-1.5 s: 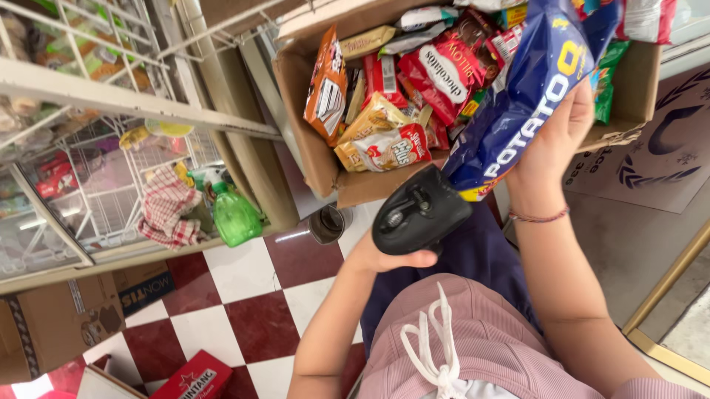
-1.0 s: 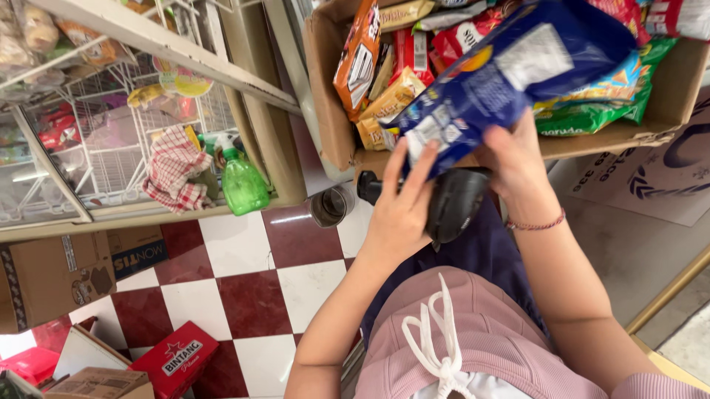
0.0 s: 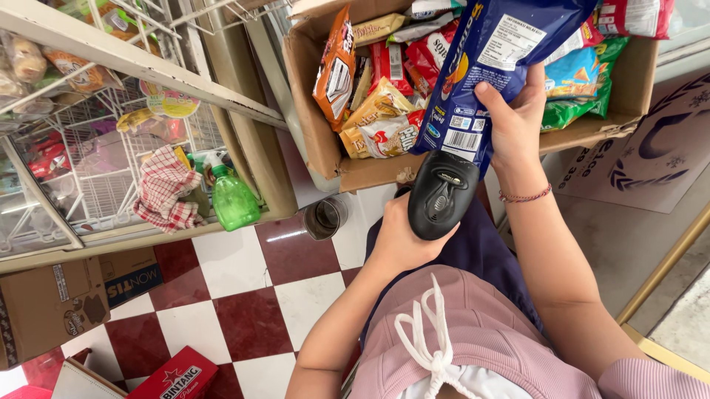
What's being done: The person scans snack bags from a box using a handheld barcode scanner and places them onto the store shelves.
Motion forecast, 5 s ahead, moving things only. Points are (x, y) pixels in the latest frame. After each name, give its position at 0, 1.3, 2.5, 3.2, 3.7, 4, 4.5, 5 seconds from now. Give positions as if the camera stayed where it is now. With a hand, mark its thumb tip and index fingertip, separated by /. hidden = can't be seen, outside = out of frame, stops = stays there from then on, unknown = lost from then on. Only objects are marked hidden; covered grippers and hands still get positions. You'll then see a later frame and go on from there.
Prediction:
black handheld barcode scanner: (442, 196) (334, 148) hidden hidden hidden hidden hidden hidden
dark blue Potato Q chip bag: (497, 69) (379, 99) hidden hidden hidden hidden hidden hidden
left hand: (455, 223)/(445, 200) (368, 193)/(360, 125) unknown
right hand: (478, 84)/(509, 39) (406, 168)/(405, 85) unknown

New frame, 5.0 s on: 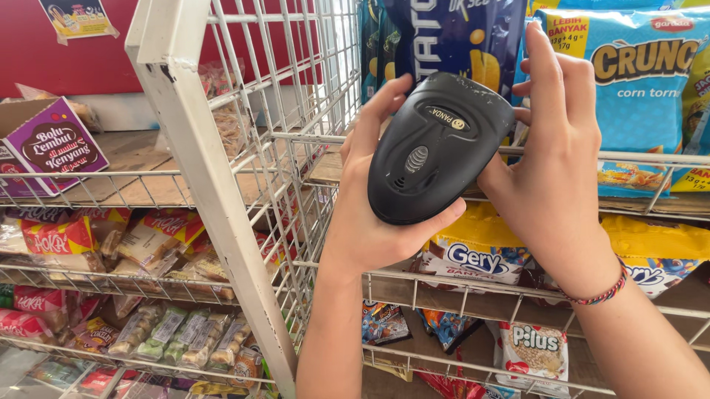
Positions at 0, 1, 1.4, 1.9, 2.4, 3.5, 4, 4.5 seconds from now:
black handheld barcode scanner: (436, 147) (408, 388) outside outside outside outside outside outside
left hand: (459, 210)/(437, 141) outside outside outside outside outside outside outside
right hand: (484, 132)/(538, 36) (526, 333)/(543, 323) outside outside outside outside outside outside

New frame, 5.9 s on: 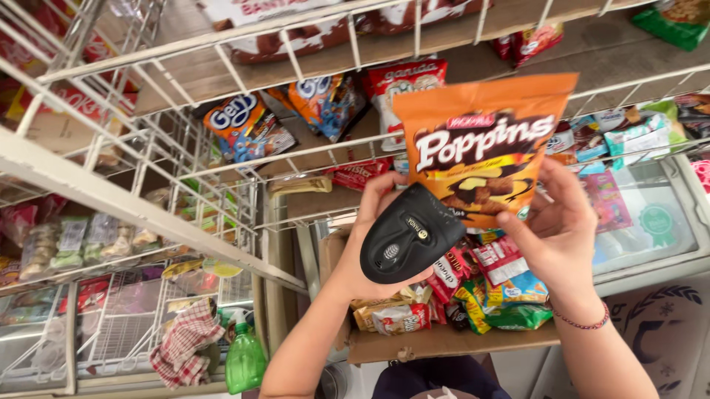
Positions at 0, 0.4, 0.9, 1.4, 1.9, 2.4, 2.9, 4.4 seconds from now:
black handheld barcode scanner: (408, 235) (502, 134) outside outside outside outside (487, 154) (440, 267)
orange Poppins snack bag: (483, 146) outside outside outside outside outside outside outside
red Chocolatos Pillow bag: (449, 273) (449, 273) (449, 273) (449, 273) (449, 273) (449, 273) hidden (486, 257)
left hand: (435, 271)/(420, 193) (525, 172)/(527, 106) (630, 54)/outside (606, 18)/outside (586, 9)/outside (579, 47)/outside (499, 169)/(487, 112) (461, 297)/(450, 264)
right hand: (498, 215)/(532, 157) (651, 67)/outside outside outside outside outside outside (488, 266)/(495, 247)

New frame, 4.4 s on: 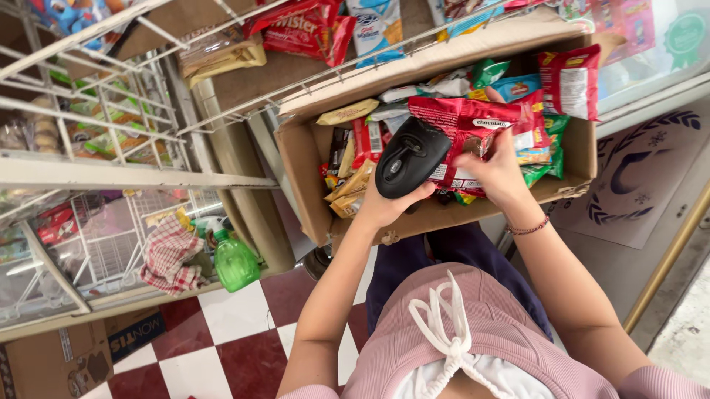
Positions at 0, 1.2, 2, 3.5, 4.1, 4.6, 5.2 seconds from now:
black handheld barcode scanner: (410, 158) (474, 190) (430, 135) hidden hidden outside (440, 113)
red Chocolatos Pillow bag: (466, 135) (509, 100) (507, 78) hidden hidden hidden hidden
red Garuda Rosta packet: (530, 131) (530, 131) (530, 131) (530, 131) (530, 131) (530, 131) (496, 115)
left hand: (435, 190)/(422, 152) (490, 212)/(484, 172) (451, 174)/(436, 86) unknown
right hand: (469, 146)/(478, 120) (506, 123)/(512, 103) (502, 114)/(520, 65) unknown

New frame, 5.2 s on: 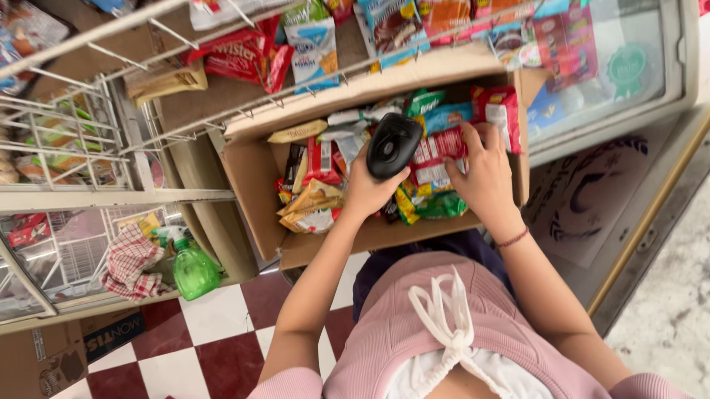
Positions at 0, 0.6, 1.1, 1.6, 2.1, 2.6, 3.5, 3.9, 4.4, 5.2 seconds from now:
black handheld barcode scanner: (393, 146) (382, 169) (391, 207) (390, 210) (386, 196) (382, 190) outside outside (444, 139) (430, 175)
red Garuda Rosta packet: (439, 156) (446, 144) (447, 139) (446, 142) (396, 142) (425, 125) outside outside outside outside
red Garuda Rosta packet: (498, 115) (498, 115) (498, 115) (498, 115) (498, 115) (498, 115) (498, 115) (498, 115) (498, 115) (512, 131)
left hand: (406, 170)/(390, 143) (401, 201)/(405, 162) (405, 228)/(396, 203) (402, 228)/(395, 206) (403, 236)/(397, 189) (401, 230)/(385, 144) (437, 27)/outside (437, 55)/outside (455, 169)/(452, 125) (441, 208)/(438, 188)
right hand: (448, 161)/(459, 123) (470, 160)/(482, 119) (447, 150)/(441, 139) (442, 153)/(439, 139) (432, 185)/(419, 152) (442, 140)/(459, 106) outside outside (492, 127)/(539, 85) (505, 153)/(528, 137)

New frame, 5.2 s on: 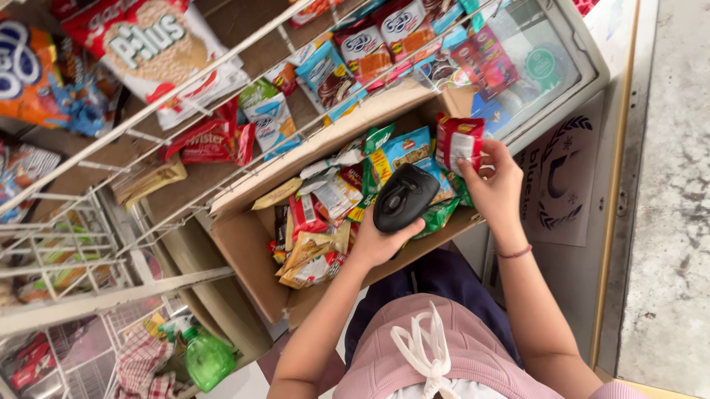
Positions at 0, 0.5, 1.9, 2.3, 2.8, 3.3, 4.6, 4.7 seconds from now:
black handheld barcode scanner: (404, 198) (366, 272) (288, 349) (287, 327) (333, 230) (324, 83) (320, 22) (315, 22)
red Garuda Rosta packet: (460, 144) (389, 183) (299, 257) (298, 258) (366, 179) outside outside outside
left hand: (422, 225)/(415, 208) (386, 288)/(368, 265) (314, 356)/(287, 334) (320, 342)/(260, 277) (366, 253)/(350, 215) (372, 103)/(280, 5) (365, 51)/outside (362, 52)/outside
right hand: (462, 164)/(476, 146) (405, 195)/(396, 177) (312, 274)/(315, 249) (323, 268)/(320, 265) (370, 204)/(363, 170) outside outside outside

